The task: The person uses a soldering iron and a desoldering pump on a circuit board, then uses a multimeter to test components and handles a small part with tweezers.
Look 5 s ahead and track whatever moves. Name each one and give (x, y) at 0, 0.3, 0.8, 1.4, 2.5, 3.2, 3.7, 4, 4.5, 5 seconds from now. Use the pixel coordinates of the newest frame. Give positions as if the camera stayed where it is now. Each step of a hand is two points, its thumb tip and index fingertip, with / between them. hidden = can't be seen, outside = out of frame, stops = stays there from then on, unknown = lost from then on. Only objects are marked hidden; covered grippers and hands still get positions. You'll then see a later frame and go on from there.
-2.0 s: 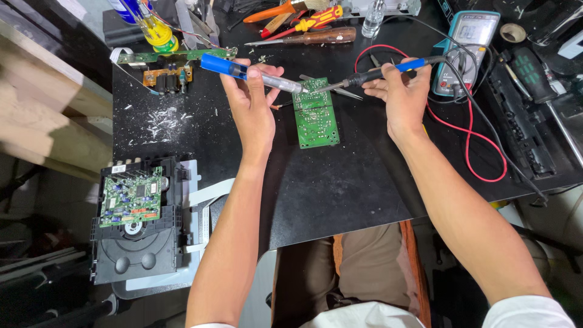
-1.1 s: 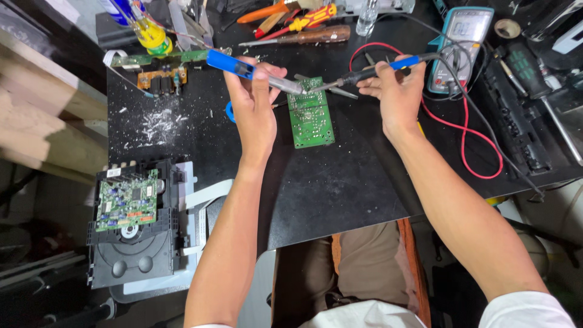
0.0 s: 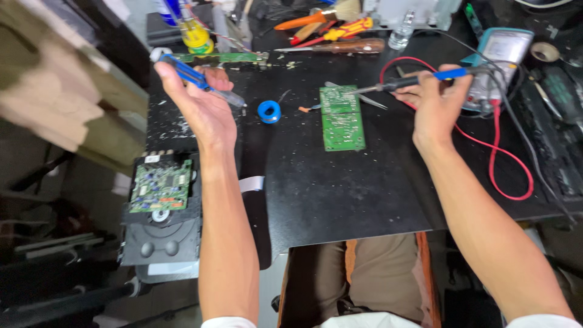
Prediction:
blue and silver desoldering pump: (204, 83) (186, 80) (286, 107) (296, 86) (294, 96) (293, 101) (294, 97) (292, 117) (262, 104) (260, 100)
blue-handled soldering iron: (419, 80) (414, 77) (399, 71) (407, 34) (415, 35) (418, 38) (403, 47) (364, 70) (355, 72) (376, 62)
green rectangular circuit board: (342, 118) (342, 118) (342, 118) (341, 85) (346, 88) (348, 91) (346, 99) (334, 120) (334, 123) (338, 124)
left hand: (155, 76)/(198, 75) (175, 67)/(196, 77) (308, 91)/(300, 96) (317, 92)/(314, 77) (322, 90)/(321, 75) (324, 92)/(321, 78) (323, 98)/(318, 80) (314, 113)/(306, 100) (281, 108)/(270, 100) (272, 110)/(263, 98)
right hand: (427, 73)/(443, 67) (425, 70)/(442, 65) (390, 76)/(395, 70) (367, 63)/(400, 37) (372, 77)/(412, 58) (373, 75)/(412, 57) (367, 74)/(391, 60) (345, 96)/(355, 74) (340, 101)/(347, 80) (380, 66)/(376, 54)

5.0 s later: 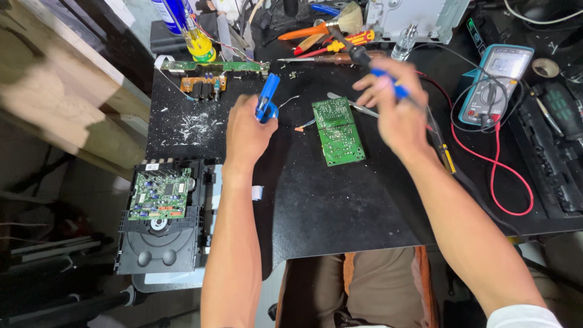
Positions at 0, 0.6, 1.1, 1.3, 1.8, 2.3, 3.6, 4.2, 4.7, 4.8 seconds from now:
blue and silver desoldering pump: (262, 108) (287, 108) (292, 110) (293, 110) (294, 111) (295, 111) (278, 112) (278, 72) (286, 77) (288, 77)
blue-handled soldering iron: (378, 73) (400, 84) (396, 87) stops
blue solder wire spool: (269, 113) (297, 107) (301, 109) (302, 110) (303, 110) (303, 110) (283, 120) hidden hidden hidden
left hand: (274, 118)/(265, 106) (299, 118)/(294, 97) (302, 121)/(298, 100) (303, 122)/(298, 101) (305, 123)/(299, 104) (305, 124)/(298, 104) (288, 131)/(278, 109) (255, 63)/(270, 36) (277, 64)/(288, 58) (281, 63)/(292, 62)
right hand: (382, 77)/(378, 65) (426, 62)/(410, 79) (418, 67)/(405, 81) stops

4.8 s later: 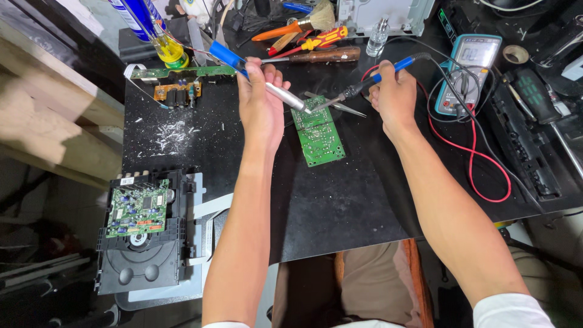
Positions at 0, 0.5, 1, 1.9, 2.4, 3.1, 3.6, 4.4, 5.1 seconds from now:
blue and silver desoldering pump: (259, 77) (263, 79) (263, 79) (240, 84) (188, 92) (171, 90) (243, 85) (255, 87) (259, 87)
blue-handled soldering iron: (369, 82) (371, 82) (370, 82) (384, 71) (373, 62) (375, 64) (381, 85) stops
left hand: (250, 64)/(261, 62) (256, 68)/(265, 65) (259, 69)/(266, 65) (195, 74)/(239, 77) (142, 81)/(187, 86) (162, 79)/(178, 87) (235, 80)/(243, 69) (250, 81)/(255, 76) (254, 81)/(259, 74)
right hand: (385, 60)/(378, 76) (385, 60)/(378, 77) (385, 61)/(377, 76) (411, 50)/(396, 67) (398, 47)/(388, 57) (386, 59)/(393, 48) (386, 77)/(398, 73) (383, 79)/(394, 76) (383, 79)/(394, 76)

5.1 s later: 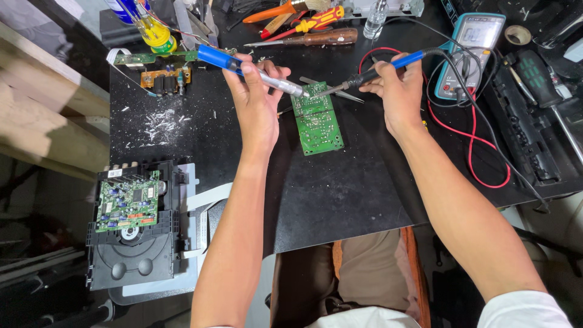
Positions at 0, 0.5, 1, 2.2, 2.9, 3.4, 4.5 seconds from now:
blue and silver desoldering pump: (251, 72) (261, 69) (281, 70) (143, 67) (280, 104) (272, 90) (273, 88)
blue-handled soldering iron: (378, 71) (378, 71) (379, 72) (385, 49) (351, 81) (392, 64) (401, 60)
green rectangular circuit board: (316, 118) (316, 118) (316, 118) (316, 118) (315, 118) (321, 85) (328, 81)
left hand: (245, 65)/(250, 58) (261, 65)/(265, 59) (290, 65)/(289, 56) (136, 68)/(164, 82) (298, 107)/(286, 107) (303, 91)/(295, 82) (308, 90)/(299, 82)
right hand: (382, 63)/(394, 59) (382, 63)/(394, 60) (382, 63)/(394, 59) (398, 42)/(397, 45) (326, 100)/(340, 79) (338, 92)/(373, 74) (342, 90)/(377, 77)

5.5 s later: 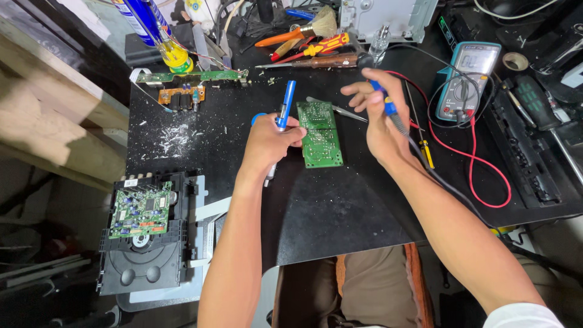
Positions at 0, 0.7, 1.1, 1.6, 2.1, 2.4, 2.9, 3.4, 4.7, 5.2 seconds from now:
blue and silver desoldering pump: (281, 128) (255, 113) (255, 107) (269, 108) (272, 109) (273, 109) (273, 109) (275, 110) (277, 110) (259, 109)
blue-handled soldering iron: (378, 87) (373, 77) (369, 89) (366, 93) stops
blue solder wire spool: (259, 119) (261, 122) (262, 109) (273, 111) (276, 114) (277, 114) (277, 114) (278, 115) (282, 115) (264, 122)
left hand: (304, 131)/(298, 127) (267, 138)/(256, 114) (264, 119)/(258, 104) (276, 124)/(269, 103) (279, 126)/(274, 105) (279, 126)/(275, 104) (279, 124)/(274, 104) (281, 127)/(276, 107) (283, 126)/(278, 106) (270, 129)/(258, 103)
right hand: (375, 98)/(368, 72) (379, 75)/(372, 71) (378, 79)/(369, 84) (375, 83)/(367, 88) stops

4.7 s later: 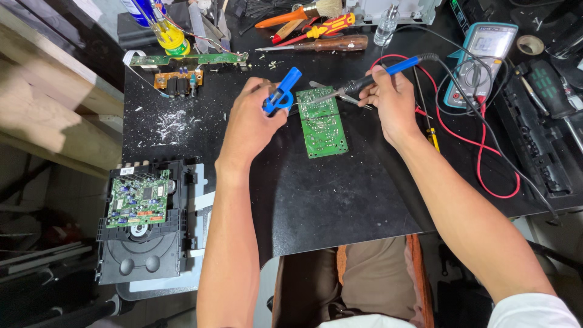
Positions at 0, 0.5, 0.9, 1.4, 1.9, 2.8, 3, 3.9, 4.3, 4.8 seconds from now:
blue and silver desoldering pump: (278, 95) (259, 93) (231, 68) (260, 65) (262, 67) (276, 66) (251, 66) (168, 71) (195, 68) (252, 70)
blue-handled soldering iron: (371, 79) (373, 78) (372, 79) (372, 79) (372, 79) (388, 69) (391, 67) (385, 66) (381, 72) (377, 78)
blue solder wire spool: (283, 99) (264, 107) (268, 106) (268, 106) (268, 106) (268, 106) (268, 106) (268, 106) (268, 106) hidden
left hand: (284, 112)/(279, 90) (270, 114)/(258, 87) (226, 59)/(235, 40) (251, 57)/(261, 45) (256, 58)/(265, 49) (272, 56)/(283, 50) (211, 63)/(256, 57) (159, 65)/(186, 80) (191, 58)/(197, 50) (250, 64)/(255, 56)
right hand: (378, 69)/(369, 74) (379, 67)/(371, 75) (379, 68)/(371, 74) (379, 67)/(371, 74) (379, 68)/(370, 75) (400, 58)/(390, 65) (404, 55)/(395, 62) (399, 54)/(389, 63) (387, 62)/(381, 67) (383, 67)/(377, 74)

